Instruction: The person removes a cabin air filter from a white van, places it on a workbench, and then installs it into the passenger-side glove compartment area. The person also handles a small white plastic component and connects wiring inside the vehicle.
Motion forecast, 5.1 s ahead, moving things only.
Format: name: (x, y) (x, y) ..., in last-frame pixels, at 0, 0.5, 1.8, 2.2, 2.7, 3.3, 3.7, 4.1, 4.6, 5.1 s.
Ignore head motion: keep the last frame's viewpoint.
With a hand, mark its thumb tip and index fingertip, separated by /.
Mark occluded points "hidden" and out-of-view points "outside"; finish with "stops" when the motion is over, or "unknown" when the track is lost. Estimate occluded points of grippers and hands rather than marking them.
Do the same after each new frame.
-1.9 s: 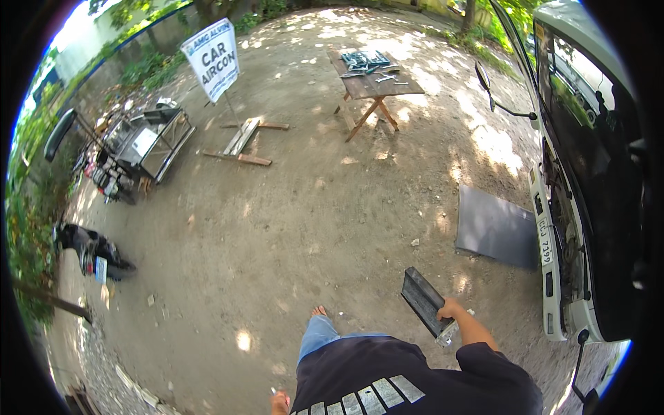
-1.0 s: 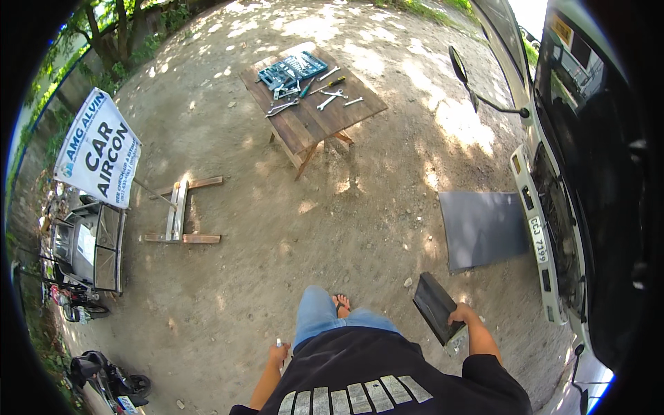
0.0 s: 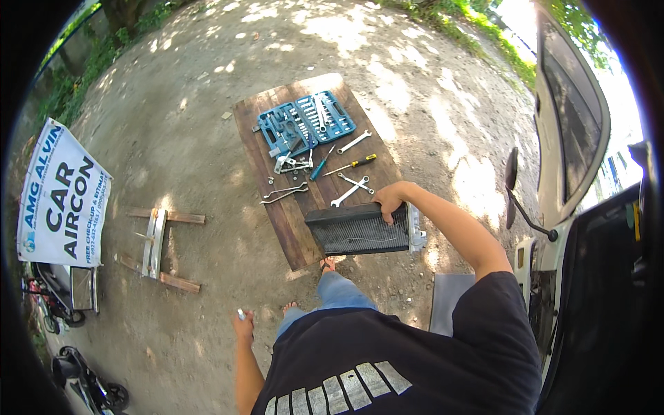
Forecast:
dark rectangular finned filter core with white end: (363, 229) (347, 210) (345, 196) (345, 196) (345, 196) (345, 196) (345, 196) (345, 196) (345, 196) hidden
small white component: (241, 313) (273, 357) (309, 174) hidden hidden hidden hidden hidden hidden hidden
left hand: (252, 312)/(250, 314) (283, 353)/(283, 354) (313, 184)/(308, 170) (323, 165)/(321, 152) outside/(506, 409) unknown
right hand: (392, 223)/(377, 214) (365, 191)/(351, 195) (383, 302)/(388, 296) (377, 377)/(380, 379) (385, 372)/(386, 373) (362, 396)/(362, 399) (402, 375)/(400, 377) (448, 350)/(448, 350) (469, 265)/(468, 266) (445, 160)/(445, 161)

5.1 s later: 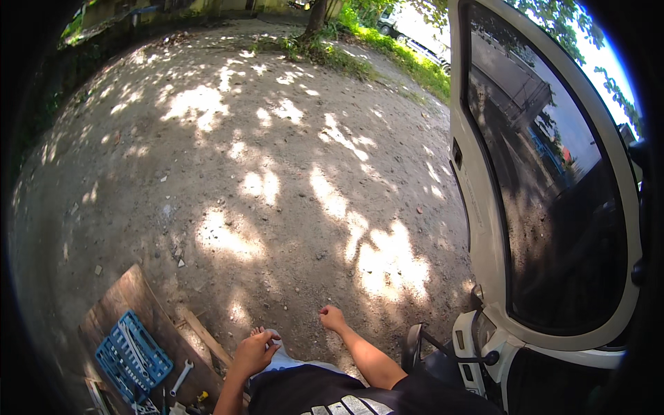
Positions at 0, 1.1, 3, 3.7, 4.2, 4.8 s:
white truck passenger door: (514, 197) (489, 167) hidden hidden (569, 282) (569, 282)
left hand: (280, 346)/(277, 339) (254, 224)/(255, 226) (553, 144)/(556, 142) (575, 210)/(580, 206) (437, 191)/(433, 193) (468, 207)/(466, 209)
right hand: (320, 313)/(322, 310) (468, 82)/(472, 83) unknown

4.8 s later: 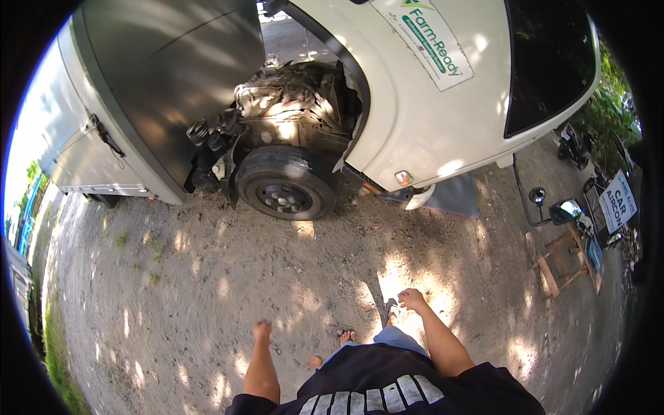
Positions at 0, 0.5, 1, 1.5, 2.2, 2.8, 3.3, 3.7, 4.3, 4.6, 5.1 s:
left hand: (268, 320)/(269, 319) (389, 272)/(386, 273) (417, 325)/(415, 320) (427, 307)/(428, 310) (506, 207)/(493, 208) (486, 210)/(483, 215) (482, 235)/(480, 239) (494, 221)/(493, 228) (458, 135)/(455, 138) (449, 70)/(445, 70) (429, 57)/(424, 54)
right hand: (398, 296)/(398, 297) (447, 367)/(443, 369) (460, 409)/(456, 409) (497, 363)/(493, 364) (543, 342)/(539, 345) (556, 251)/(554, 253) (545, 214)/(544, 217) (530, 189)/(530, 192) (519, 164)/(520, 165) (525, 158)/(525, 160) (483, 98)/(483, 100)

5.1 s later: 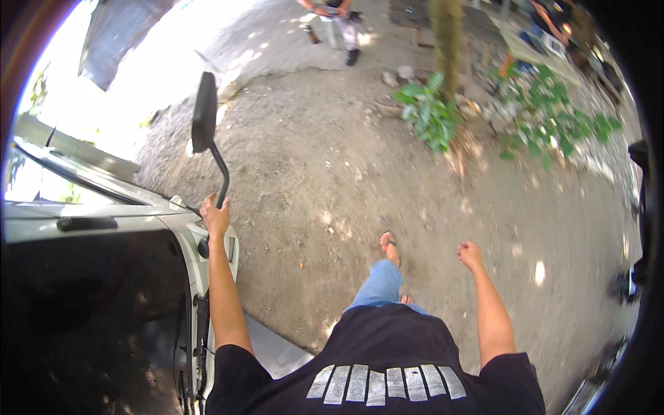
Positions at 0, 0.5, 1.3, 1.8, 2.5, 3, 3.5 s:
left hand: (225, 200)/(212, 195) (228, 175)/(218, 180) (234, 212)/(237, 223) (206, 147)/(196, 159) (88, 130)/(81, 130) unknown
right hand: (460, 247)/(461, 247) (475, 199)/(476, 204) (308, 88)/(310, 89) (299, 79)/(302, 80) (174, 98)/(175, 98) (119, 77)/(118, 79) (109, 111)/(106, 112)

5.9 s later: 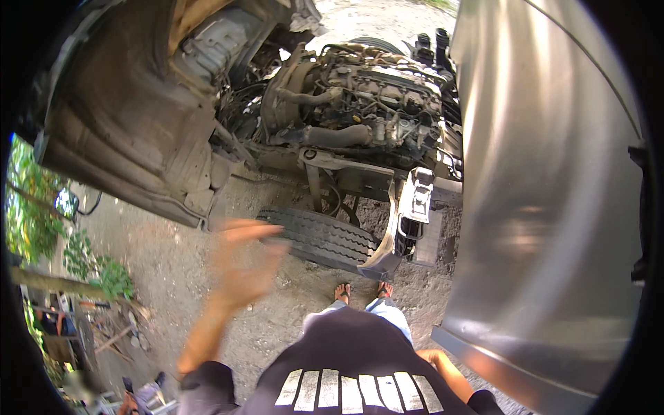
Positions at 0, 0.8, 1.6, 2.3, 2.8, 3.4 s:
left hand: (225, 268)/(224, 257) (349, 326)/(348, 324) (312, 318)/(312, 319) (278, 349)/(287, 349) (286, 334)/(293, 333) (296, 317)/(305, 318)
right hand: (405, 369)/(401, 370) (398, 384)/(394, 381) (395, 372)/(390, 367) (386, 369)/(382, 365) (380, 372)/(375, 366) (378, 376)/(376, 370)

